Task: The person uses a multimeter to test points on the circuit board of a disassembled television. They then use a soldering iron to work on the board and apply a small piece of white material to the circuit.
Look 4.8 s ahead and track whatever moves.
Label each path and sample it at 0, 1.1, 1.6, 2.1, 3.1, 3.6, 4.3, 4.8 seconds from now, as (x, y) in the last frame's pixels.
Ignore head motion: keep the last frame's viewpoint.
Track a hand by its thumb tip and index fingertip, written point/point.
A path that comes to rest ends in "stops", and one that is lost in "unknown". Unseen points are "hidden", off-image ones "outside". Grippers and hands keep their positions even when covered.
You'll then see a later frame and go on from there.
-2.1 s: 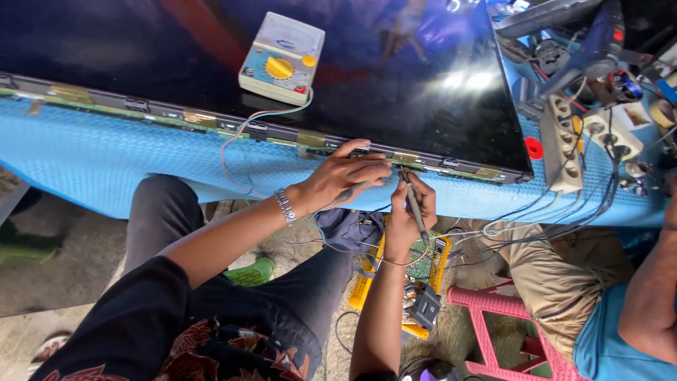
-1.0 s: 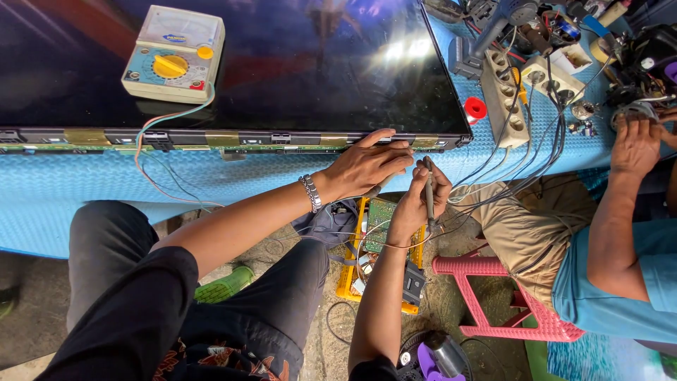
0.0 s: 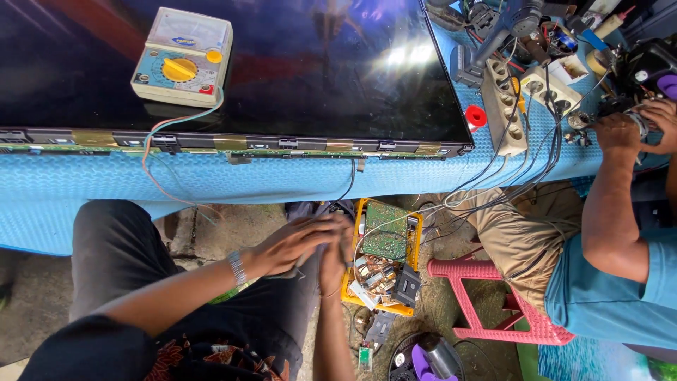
grey pen-shaped probe with wire: hidden (234, 297) (239, 294) (234, 291) (239, 283) (241, 285) (237, 266) (243, 281)
left hand: (318, 245)/(334, 238) (233, 288)/(241, 295) (243, 290)/(245, 297) (239, 285)/(241, 292) (236, 282)/(246, 279) (239, 280)/(249, 280) (235, 266)/(239, 270) (235, 271)/(240, 274)

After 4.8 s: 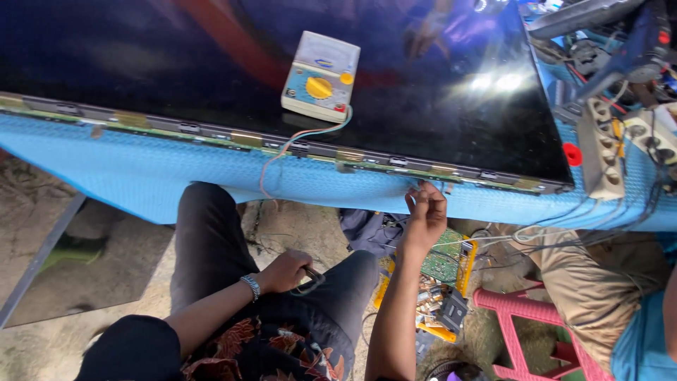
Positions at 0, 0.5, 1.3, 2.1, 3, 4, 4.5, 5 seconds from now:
small blue blade: hidden (349, 170) (334, 170) (328, 166) stops
left hand: (306, 264)/(310, 268) (302, 206)/(309, 199) (310, 158)/(314, 155) (309, 154)/(309, 157) (307, 155)/(310, 157) (306, 155)/(312, 157) (318, 162)/(318, 158) (322, 157)/(319, 159)
right hand: (423, 191)/(424, 187) (349, 176)/(350, 168) (341, 176)/(339, 169) (334, 172)/(332, 166) (331, 169)/(329, 164) (329, 166)/(328, 166) (331, 169)/(333, 169) (326, 167)/(328, 164)

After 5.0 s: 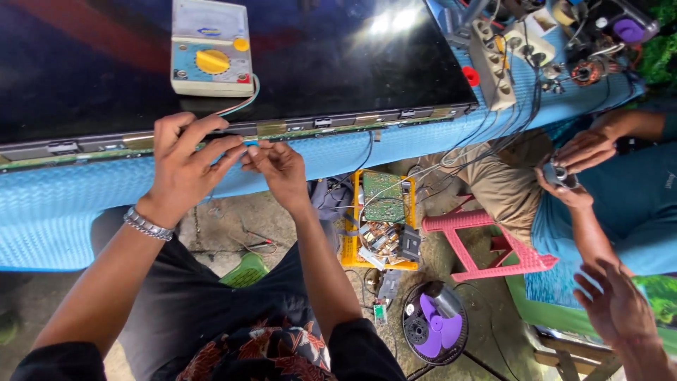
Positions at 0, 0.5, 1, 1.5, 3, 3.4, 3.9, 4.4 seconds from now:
left hand: (241, 140)/(239, 143) (240, 138)/(235, 143) (241, 138)/(237, 141) (240, 143)/(236, 142) (236, 146)/(238, 147) (232, 148)/(237, 149) (231, 143)/(229, 150) (231, 144)/(227, 151)

